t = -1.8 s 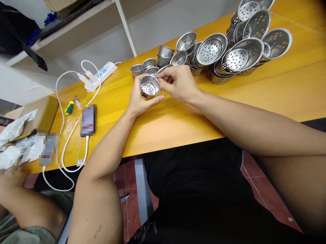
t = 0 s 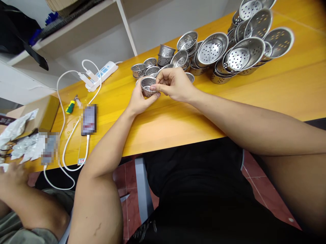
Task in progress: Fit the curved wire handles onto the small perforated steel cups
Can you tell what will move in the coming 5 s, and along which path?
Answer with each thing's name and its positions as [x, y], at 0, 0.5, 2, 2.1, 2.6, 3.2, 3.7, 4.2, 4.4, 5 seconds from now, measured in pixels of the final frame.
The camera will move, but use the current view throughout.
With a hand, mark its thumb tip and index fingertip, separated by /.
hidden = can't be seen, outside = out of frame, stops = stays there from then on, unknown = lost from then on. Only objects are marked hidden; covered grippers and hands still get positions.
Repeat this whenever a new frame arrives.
small perforated steel cup: [149, 86] [149, 86] [144, 83] [144, 83] [145, 84] [147, 85] [146, 85] [150, 84] [146, 85] [133, 79]
left hand: [157, 97]/[151, 79] [158, 98]/[152, 79] [154, 95]/[145, 74] [153, 96]/[144, 74] [153, 97]/[144, 75] [154, 98]/[145, 76] [154, 97]/[145, 75] [157, 98]/[148, 76] [155, 97]/[146, 75] [142, 88]/[128, 72]
right hand: [146, 93]/[157, 87] [146, 93]/[157, 88] [154, 90]/[149, 84] [154, 90]/[149, 85] [153, 91]/[149, 89] [152, 92]/[146, 89] [150, 89]/[149, 91] [151, 89]/[150, 92] [149, 91]/[146, 91] [150, 91]/[145, 80]

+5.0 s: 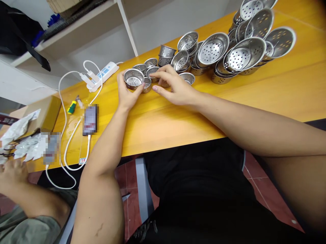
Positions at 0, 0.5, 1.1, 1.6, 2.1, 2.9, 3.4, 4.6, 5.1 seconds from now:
small perforated steel cup: [133, 79] [124, 84] [127, 77] stops
small perforated steel cup: [166, 70] [166, 70] [166, 70] [166, 70] [163, 71] [162, 69] [152, 90] [145, 85] [118, 81]
small perforated steel cup: [146, 85] [146, 85] [146, 85] [145, 84] [141, 80] stops
left hand: [143, 88]/[129, 72] [130, 87]/[120, 82] [127, 87]/[119, 80] [144, 85]/[138, 90] [149, 94]/[146, 91] [153, 93]/[148, 87] [158, 102]/[155, 78] [149, 94]/[144, 76] [122, 85]/[110, 78]
right hand: [150, 91]/[146, 80] [150, 94]/[148, 88] [150, 97]/[149, 93] [156, 92]/[155, 90] [156, 87]/[156, 82] [159, 75]/[162, 79] [150, 102]/[150, 101] [149, 98]/[159, 96] [163, 112]/[162, 115]

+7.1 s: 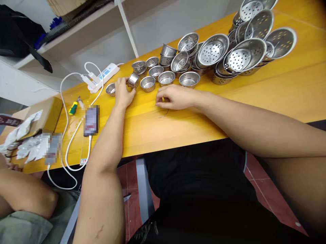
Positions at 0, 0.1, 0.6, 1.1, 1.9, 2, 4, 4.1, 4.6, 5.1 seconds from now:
small perforated steel cup: [133, 81] [130, 83] [153, 82] [149, 85] [151, 89] [151, 90] [108, 86] stops
left hand: [135, 92]/[130, 81] [136, 89]/[129, 82] [160, 96]/[154, 87] [156, 99]/[149, 76] [158, 102]/[155, 82] [157, 102]/[155, 82] [114, 86]/[102, 82] [113, 85]/[102, 83] [129, 83]/[119, 71] [151, 99]/[145, 86]
right hand: [157, 105]/[160, 106] [157, 105]/[160, 106] [153, 94]/[150, 86] [153, 98]/[145, 87] [153, 101]/[154, 98] [152, 100]/[156, 100] [159, 112]/[163, 111] [158, 112]/[163, 111] [157, 107]/[161, 107] [155, 101]/[154, 99]

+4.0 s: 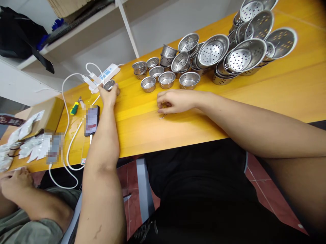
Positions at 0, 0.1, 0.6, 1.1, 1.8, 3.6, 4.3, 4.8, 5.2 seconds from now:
small perforated steel cup: [148, 84] [148, 84] [148, 84] [146, 89] [153, 91] [106, 82] stops
small perforated steel cup: [167, 80] [167, 80] [167, 80] [167, 80] [167, 80] [165, 80] [149, 89] [150, 93] [151, 91]
left hand: [115, 86]/[103, 82] [114, 85]/[103, 83] [130, 84]/[120, 71] [152, 99]/[146, 86] [160, 102]/[155, 84] [115, 82]/[114, 77] [158, 102]/[149, 76] [158, 106]/[152, 84] [158, 105]/[154, 84]
right hand: [159, 112]/[163, 111] [159, 112]/[163, 111] [157, 108]/[161, 107] [155, 102]/[154, 99] [147, 96]/[161, 96] [161, 91]/[159, 83] [157, 98]/[152, 99] [154, 102]/[154, 101] [155, 100]/[156, 100]

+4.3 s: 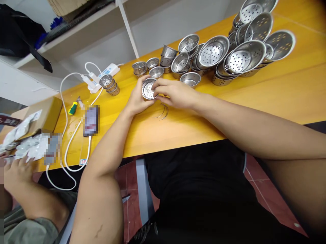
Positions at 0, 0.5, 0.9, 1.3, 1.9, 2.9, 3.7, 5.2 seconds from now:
small perforated steel cup: [149, 89] [150, 93] [151, 91] [152, 89] [137, 82] [104, 77] stops
small perforated steel cup: [191, 80] [191, 80] [191, 80] [191, 80] [191, 80] [191, 80] [155, 92] [131, 85]
left hand: [158, 102]/[149, 76] [158, 106]/[153, 85] [159, 106]/[154, 85] [157, 104]/[154, 83] [146, 89]/[135, 77] [110, 78]/[95, 73] [160, 107]/[156, 78] [137, 89]/[126, 80]
right hand: [157, 99]/[153, 99] [154, 102]/[154, 101] [155, 101]/[156, 100] [154, 97]/[157, 97] [154, 105]/[160, 103] [159, 102]/[160, 98] [158, 100]/[158, 98] [157, 110]/[167, 109]

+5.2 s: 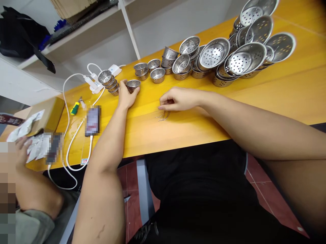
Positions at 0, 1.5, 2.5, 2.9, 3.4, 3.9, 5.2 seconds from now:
small perforated steel cup: [158, 75] [153, 92] [148, 94] [149, 93] [133, 80] [126, 80] [130, 80]
left hand: [139, 90]/[127, 81] [159, 104]/[157, 82] [150, 91]/[150, 95] [152, 93]/[153, 94] [139, 85]/[131, 76] [131, 85]/[120, 78] [138, 87]/[127, 72]
right hand: [158, 110]/[168, 110] [158, 101]/[155, 102] [154, 99]/[157, 98] [152, 98]/[158, 97] [157, 102]/[161, 98] [159, 114]/[162, 111] [171, 79]/[176, 74]

